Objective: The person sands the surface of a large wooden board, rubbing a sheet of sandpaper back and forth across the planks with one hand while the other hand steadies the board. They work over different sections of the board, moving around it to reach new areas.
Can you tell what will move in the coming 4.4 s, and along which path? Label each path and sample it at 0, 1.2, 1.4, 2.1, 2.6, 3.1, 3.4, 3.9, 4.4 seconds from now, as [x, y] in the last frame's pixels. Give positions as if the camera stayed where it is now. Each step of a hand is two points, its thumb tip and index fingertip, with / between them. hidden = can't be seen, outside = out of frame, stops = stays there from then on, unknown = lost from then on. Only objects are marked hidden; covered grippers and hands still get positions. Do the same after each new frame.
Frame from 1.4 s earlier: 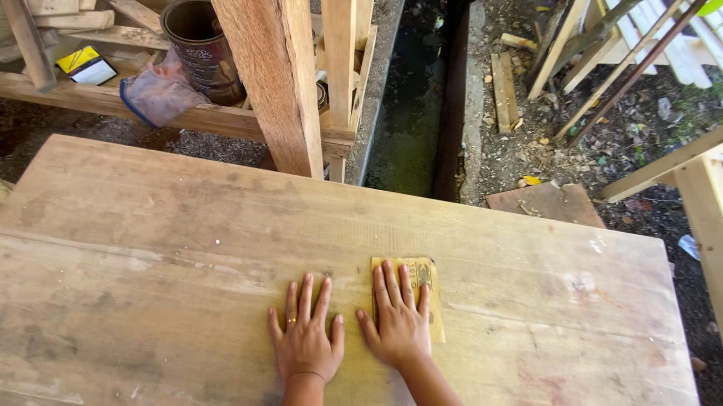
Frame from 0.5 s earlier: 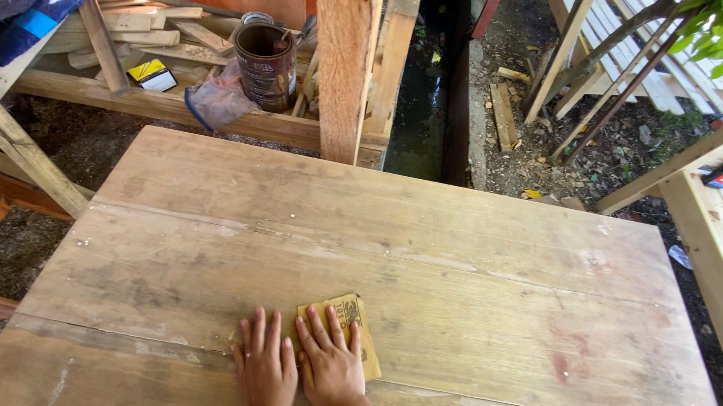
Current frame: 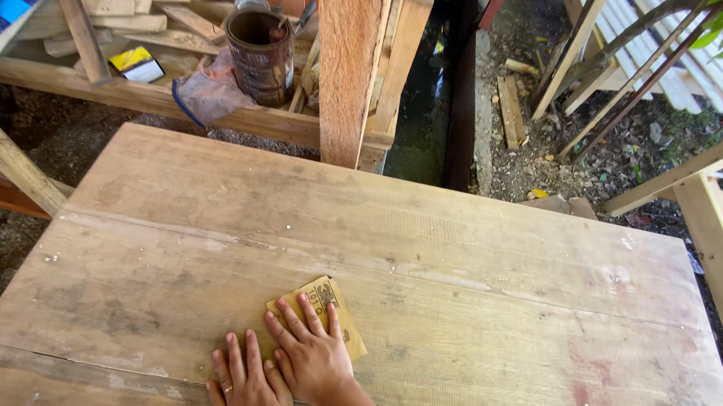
folded yellow sandpaper sheet: [316, 327] [329, 294] [307, 267] [334, 312] [311, 279] [322, 305] [327, 306] [449, 345] [612, 401]
left hand: [270, 359]/[246, 330] [283, 343]/[253, 319] [278, 346]/[251, 321] [278, 345]/[251, 318] [276, 344]/[249, 316] [274, 341]/[247, 313] [268, 340]/[241, 311] [383, 335]/[379, 301] [543, 351]/[546, 320]
right hand: [276, 351]/[269, 310] [290, 303]/[290, 263] [271, 271]/[270, 236] [301, 322]/[307, 278] [278, 278]/[286, 239] [285, 309]/[286, 271] [288, 310]/[287, 271] [412, 336]/[418, 299] [575, 374]/[592, 343]

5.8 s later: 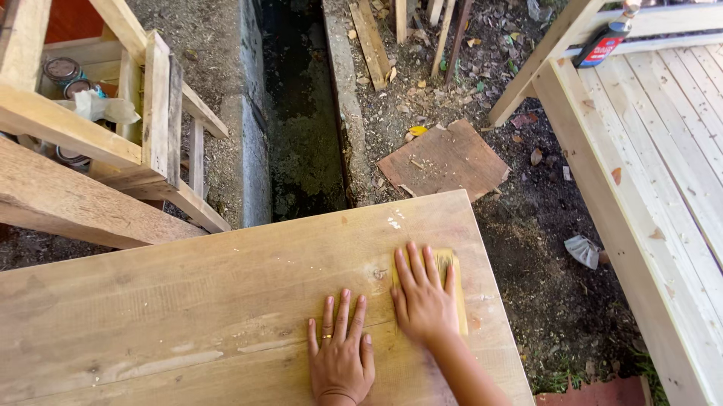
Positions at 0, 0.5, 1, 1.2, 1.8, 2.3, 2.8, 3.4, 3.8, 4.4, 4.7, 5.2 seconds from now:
folded yellow sandpaper sheet: [429, 292] [420, 270] outside outside [327, 271] [320, 387] [333, 379] [341, 300] outside [258, 252] [278, 349] outside
left hand: [366, 335]/[360, 296] [370, 324]/[363, 284] [284, 401]/[276, 364] outside/[254, 366] outside/[250, 381] outside/[253, 375] outside/[248, 382] outside/[250, 382] outside/[251, 378] outside/[235, 378] outside/[240, 369] [273, 395]/[270, 351]
right hand: [395, 287]/[400, 248] [387, 256]/[398, 222] outside outside [294, 263]/[304, 226] [283, 390]/[288, 345] [301, 369]/[308, 326] [313, 287]/[327, 252] outside [219, 248]/[226, 210] [241, 352]/[248, 307] outside/[342, 377]

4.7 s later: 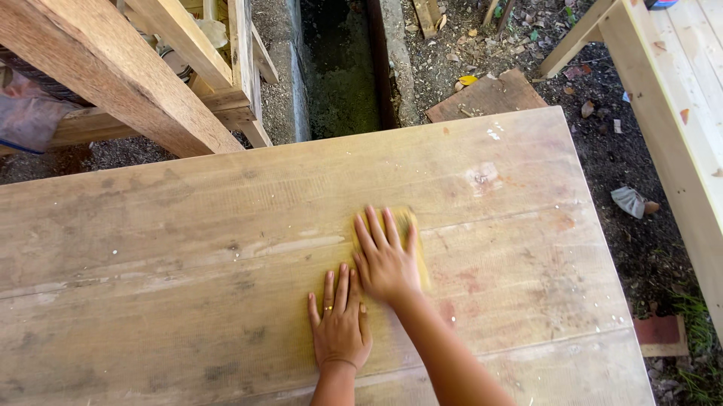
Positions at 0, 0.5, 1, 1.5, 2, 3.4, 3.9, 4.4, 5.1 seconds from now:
folded yellow sandpaper sheet: [390, 250] [468, 321] [461, 221] [455, 137] [478, 219] [481, 170] [506, 200] [507, 203] [544, 144]
left hand: [361, 306]/[352, 269] [378, 295]/[376, 256] [418, 257]/[409, 219] [416, 254]/[409, 217] [417, 253]/[409, 215] [415, 254]/[408, 216] [414, 257]/[406, 219] stops
right hand: [356, 252]/[360, 214] [436, 317]/[443, 280] [431, 218]/[436, 183] [424, 126]/[441, 94] [444, 222]/[459, 185] [450, 170]/[451, 140] [472, 202]/[473, 171] [475, 201]/[484, 169] [515, 133]/[526, 106]

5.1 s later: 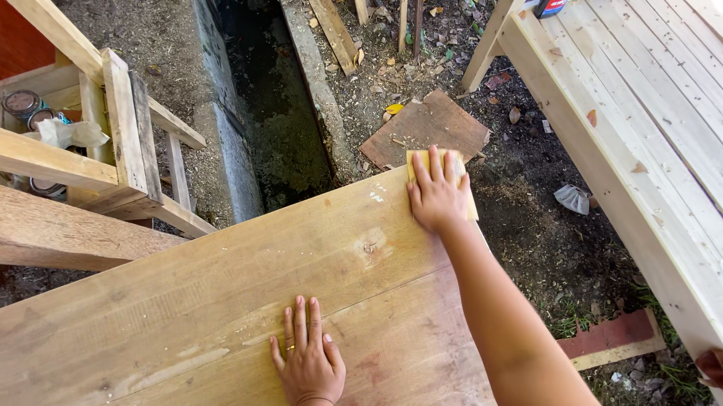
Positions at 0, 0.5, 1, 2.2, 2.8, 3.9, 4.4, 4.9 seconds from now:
folded yellow sandpaper sheet: [441, 187] [445, 263] outside outside [479, 302] [490, 288] outside [516, 316]
left hand: [324, 336]/[310, 298] [327, 327]/[313, 289] [316, 403]/[309, 368] outside [384, 375]/[374, 337] [383, 387]/[374, 346] [381, 384]/[371, 343] [383, 380]/[373, 339]
right hand: [409, 182]/[415, 152] [408, 258]/[419, 221] outside outside [447, 294]/[454, 258] [462, 281]/[483, 253] outside [489, 306]/[509, 274]

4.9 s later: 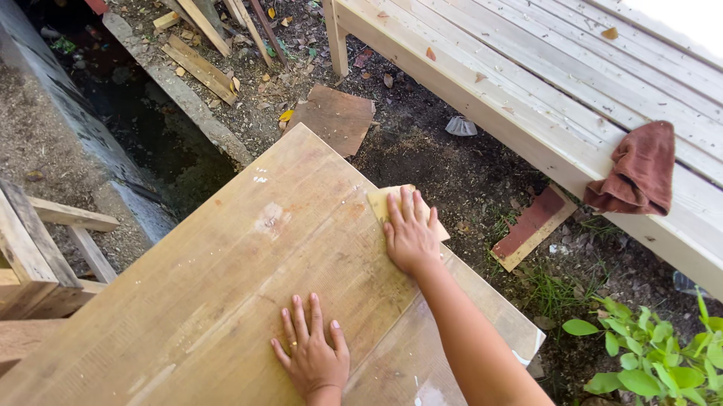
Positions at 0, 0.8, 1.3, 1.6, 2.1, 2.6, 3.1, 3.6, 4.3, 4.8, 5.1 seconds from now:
folded yellow sandpaper sheet: [408, 218] [490, 285] [365, 384] outside outside outside [443, 291] [446, 326] outside outside [296, 380]
left hand: [333, 322]/[310, 294] [361, 389]/[339, 358] outside/[285, 388] outside outside outside [358, 405]/[331, 375] outside/[312, 401] outside outside outside
right hand: [385, 220]/[390, 190] [465, 285]/[472, 253] outside/[341, 372] outside outside outside [418, 304]/[401, 276] [423, 344]/[411, 312] outside outside outside/[260, 388]

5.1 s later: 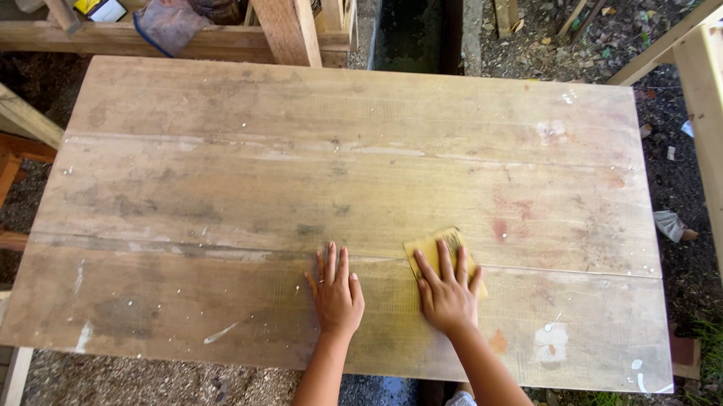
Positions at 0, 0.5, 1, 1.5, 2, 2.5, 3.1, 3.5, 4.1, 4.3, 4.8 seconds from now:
folded yellow sandpaper sheet: [445, 270] [429, 226] [419, 145] [408, 100] [427, 126] [423, 143] [419, 135] [411, 159] [382, 109] [389, 132] [383, 213]
left hand: [353, 271]/[343, 243] [360, 200]/[346, 170] [362, 208]/[347, 179] [362, 211]/[345, 181] [362, 211]/[345, 181] [362, 212]/[346, 181] [363, 210]/[347, 180] [364, 212]/[348, 180] [366, 209]/[349, 178] [367, 206]/[350, 174] [355, 197]/[338, 170]
right hand: [419, 278]/[416, 250] [407, 241]/[402, 213] [396, 156]/[394, 131] [386, 103]/[387, 80] [402, 133]/[409, 108] [398, 158]/[405, 128] [388, 146]/[398, 120] [383, 170]/[391, 142] [356, 127]/[357, 99] [363, 148]/[365, 119] [360, 230]/[360, 199]

